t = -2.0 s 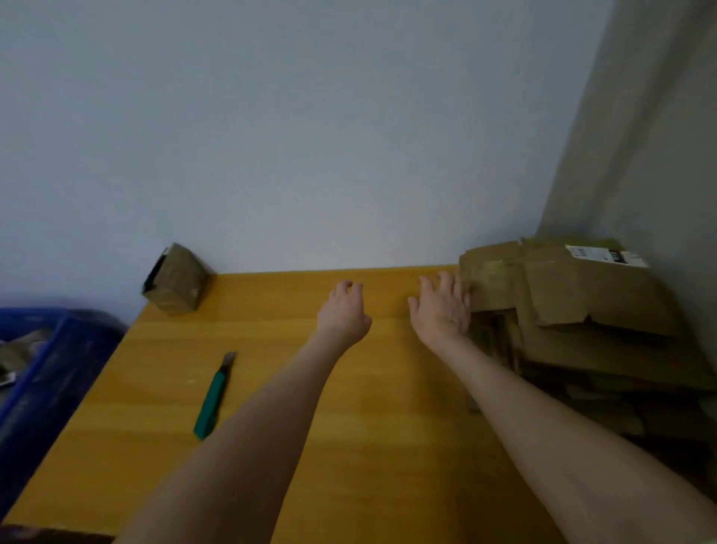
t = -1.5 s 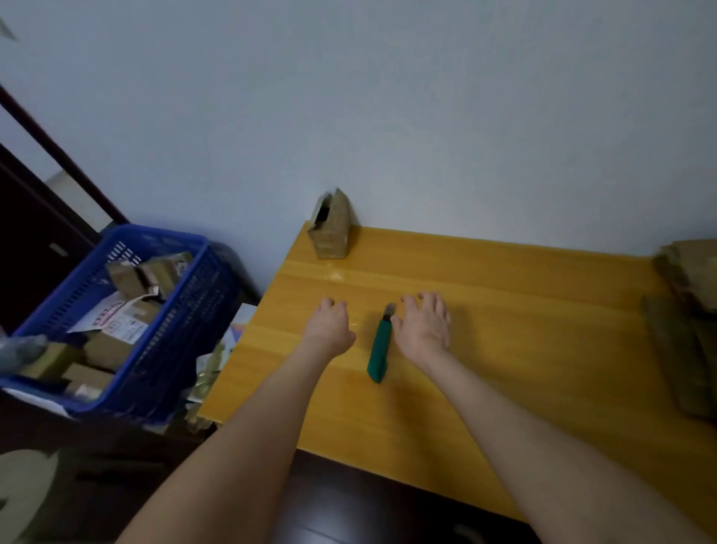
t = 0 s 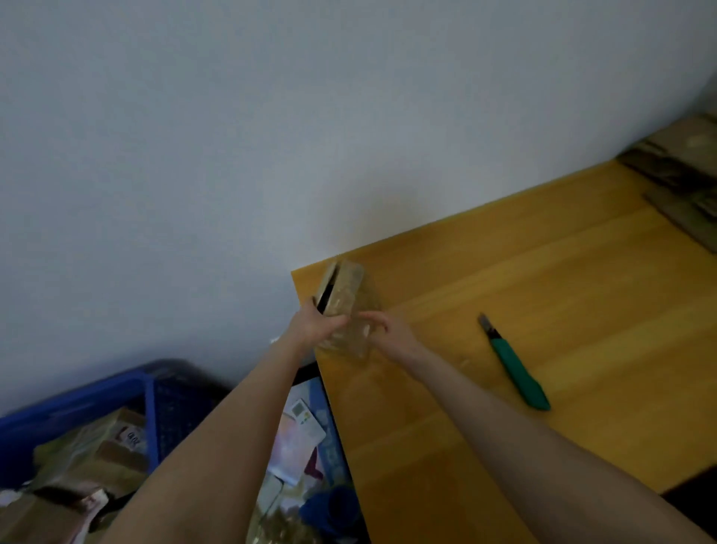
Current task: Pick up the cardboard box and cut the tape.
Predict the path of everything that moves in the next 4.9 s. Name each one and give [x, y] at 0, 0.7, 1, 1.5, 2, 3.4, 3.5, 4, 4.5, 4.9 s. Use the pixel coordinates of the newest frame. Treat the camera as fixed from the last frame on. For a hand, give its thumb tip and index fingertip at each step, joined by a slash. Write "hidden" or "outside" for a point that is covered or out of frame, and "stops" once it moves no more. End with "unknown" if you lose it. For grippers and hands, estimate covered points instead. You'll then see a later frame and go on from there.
small taped cardboard box: [343, 303] [417, 362] [413, 353] [403, 343] [413, 350] [415, 351] [415, 352] [407, 380] [405, 391] [395, 357]
green utility knife: [515, 366] [515, 366] [515, 366] [502, 353] [472, 379] [500, 407] [502, 410] [461, 395] [459, 392] [457, 375]
left hand: [350, 314]/[328, 305] [400, 338]/[380, 312] [412, 404]/[403, 326] [397, 373]/[400, 308] [419, 383]/[409, 316] [424, 384]/[413, 322] [424, 384]/[414, 322] [433, 393]/[395, 376] [414, 386]/[392, 381] [409, 361]/[367, 341]
right hand: [368, 336]/[361, 315] [454, 346]/[468, 356] [456, 358]/[453, 363] [499, 368]/[514, 346] [462, 374]/[458, 361] [493, 410]/[487, 371] [497, 413]/[488, 374] [437, 388]/[461, 377] [431, 394]/[459, 378] [456, 386]/[454, 360]

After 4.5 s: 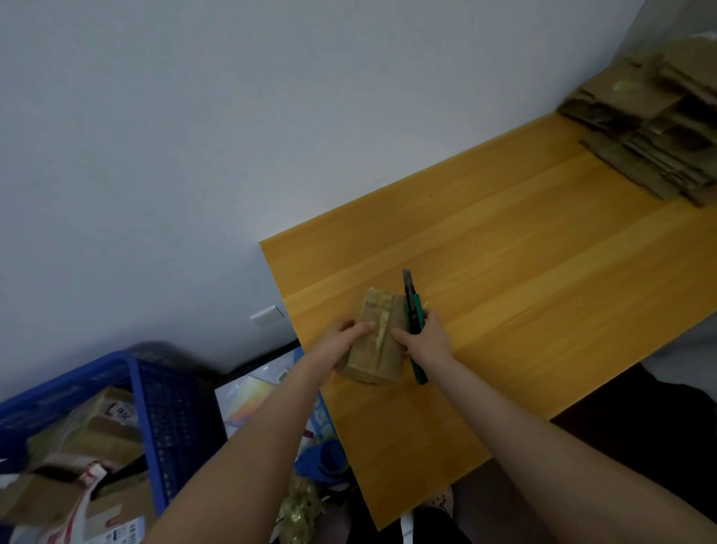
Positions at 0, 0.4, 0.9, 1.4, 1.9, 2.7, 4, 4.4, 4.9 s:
small taped cardboard box: [375, 338] [364, 308] [366, 309] [368, 311] [371, 317] [356, 307] [368, 304] stops
green utility knife: [416, 323] [410, 305] [405, 310] [405, 316] [409, 327] [417, 359] [422, 323] [424, 341] [425, 325]
left hand: [375, 322]/[359, 325] [368, 299]/[333, 292] [371, 304]/[334, 294] [375, 304]/[341, 293] [378, 306]/[346, 299] [360, 288]/[333, 297] [373, 320]/[366, 269] stops
right hand: [390, 327]/[417, 313] [409, 314]/[408, 293] [407, 317]/[406, 283] [409, 324]/[408, 294] [410, 333]/[405, 307] [415, 362]/[406, 332] [419, 325]/[418, 294] [423, 349]/[419, 314] [419, 330]/[416, 296]

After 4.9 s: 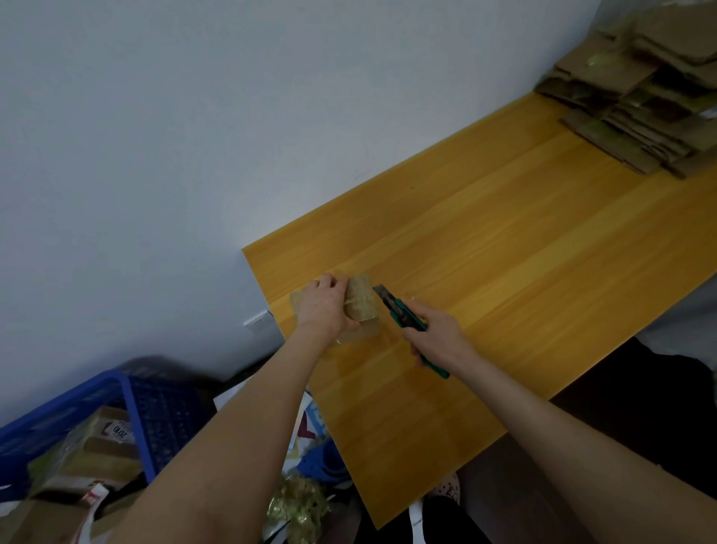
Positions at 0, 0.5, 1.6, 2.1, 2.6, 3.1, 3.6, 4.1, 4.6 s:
small taped cardboard box: [353, 305] [354, 305] [361, 343] [363, 343] [364, 345] [361, 346] [357, 338] [356, 326] [368, 317]
green utility knife: [409, 322] [415, 328] [423, 307] stops
left hand: [358, 319]/[347, 269] [360, 320]/[346, 270] [355, 327]/[336, 319] [361, 334]/[323, 301] [346, 328]/[332, 321] [334, 323]/[333, 312] [332, 311]/[329, 321] [322, 293]/[323, 299] [348, 313]/[351, 317]
right hand: [403, 328]/[399, 294] [408, 336]/[401, 302] [362, 341]/[370, 339] [370, 341]/[377, 347] [371, 341]/[376, 347] [371, 342]/[378, 340] [356, 333]/[397, 297] [386, 331]/[386, 330] [381, 308]/[394, 319]

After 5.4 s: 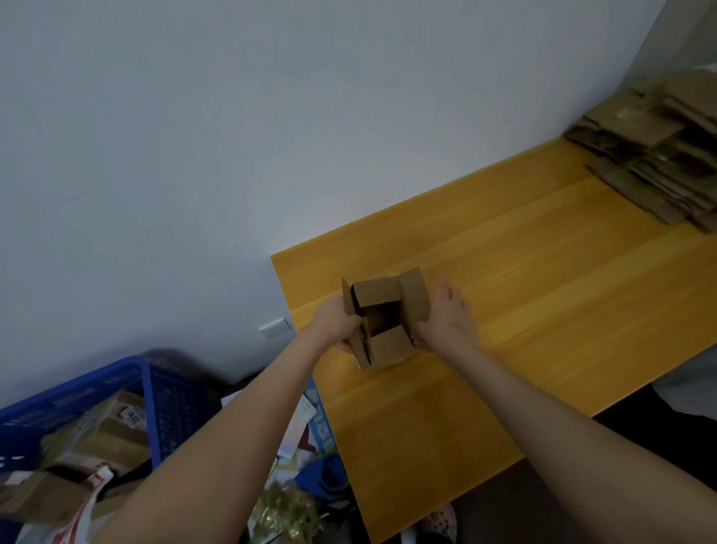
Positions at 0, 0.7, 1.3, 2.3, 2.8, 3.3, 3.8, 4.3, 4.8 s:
small taped cardboard box: [385, 319] [379, 280] [432, 271] [426, 255] [454, 260] [433, 265] [450, 254] [418, 273] [379, 323]
green utility knife: [439, 331] [439, 331] [439, 331] [439, 331] [439, 331] [439, 331] [439, 331] [439, 331] [433, 316]
left hand: [356, 316]/[360, 320] [347, 257]/[325, 236] [372, 266]/[384, 250] [382, 242]/[384, 254] [424, 280]/[392, 236] [401, 267]/[351, 260] [379, 280]/[395, 258] [384, 281]/[360, 286] [343, 332]/[330, 332]
right hand: [416, 320]/[440, 275] [419, 266]/[421, 293] [480, 272]/[472, 275] [445, 285]/[457, 229] [457, 264]/[451, 256] [464, 259]/[464, 268] [489, 225]/[464, 257] [452, 278]/[446, 262] [438, 343]/[441, 308]

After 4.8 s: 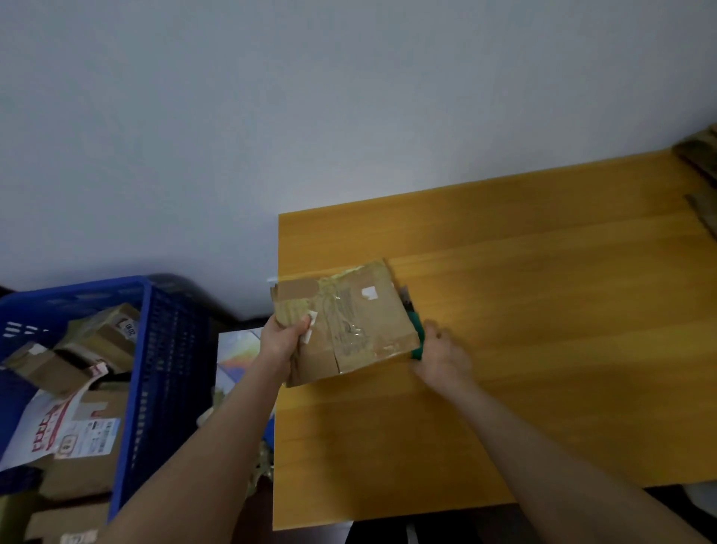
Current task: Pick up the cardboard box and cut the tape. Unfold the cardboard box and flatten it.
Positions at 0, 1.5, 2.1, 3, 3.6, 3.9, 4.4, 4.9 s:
small taped cardboard box: [345, 321] [372, 320] [381, 322] [380, 312] [381, 317] [376, 320] [435, 293] [716, 290]
green utility knife: [416, 328] [460, 314] [445, 287] [470, 300] [453, 316] outside stops
left hand: [309, 317]/[300, 313] [369, 330]/[358, 302] [368, 320]/[360, 292] [450, 266]/[446, 279] [364, 320]/[319, 305] [365, 325]/[321, 316] [418, 288]/[381, 288] [651, 259]/[597, 258]
right hand: [410, 358]/[429, 321] [372, 321]/[373, 290] [435, 305]/[453, 284] [459, 291]/[450, 265] [462, 332]/[465, 319] [414, 321]/[431, 315] [478, 306]/[487, 289] outside

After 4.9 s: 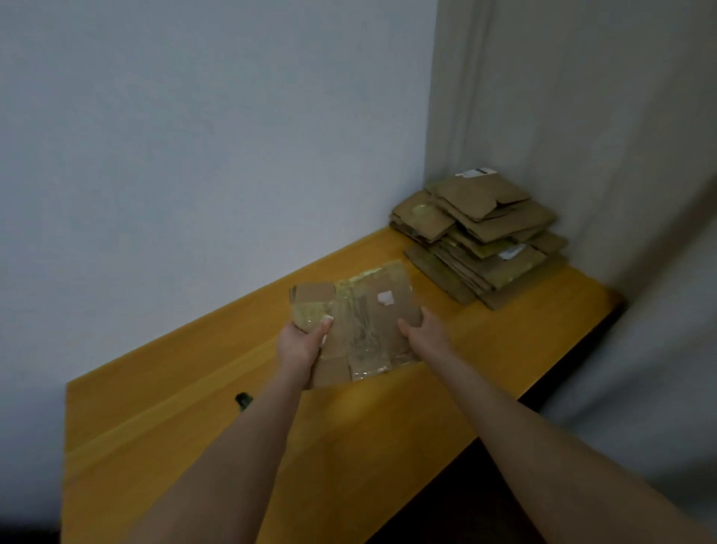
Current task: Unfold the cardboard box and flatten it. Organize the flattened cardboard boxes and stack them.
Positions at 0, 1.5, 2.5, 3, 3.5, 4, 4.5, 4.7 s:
small taped cardboard box: [356, 324] [491, 188] [483, 193] [485, 196] [471, 159] [436, 199] [395, 299] [396, 301]
bundle of flattened cardboard boxes: [488, 204] [488, 204] [501, 233] [503, 231] [479, 201] [446, 245] [425, 333] [427, 332]
left hand: [333, 315]/[316, 323] [474, 195]/[441, 199] [456, 203]/[440, 211] [462, 202]/[433, 209] [444, 171]/[410, 173] [401, 207]/[372, 223] [370, 309]/[334, 334] [378, 298]/[343, 289]
right hand: [398, 319]/[411, 308] [489, 197]/[496, 179] [489, 197]/[503, 190] [487, 192]/[503, 196] [477, 158]/[480, 159] [443, 207]/[447, 198] [409, 305]/[415, 279] [410, 306]/[406, 282]

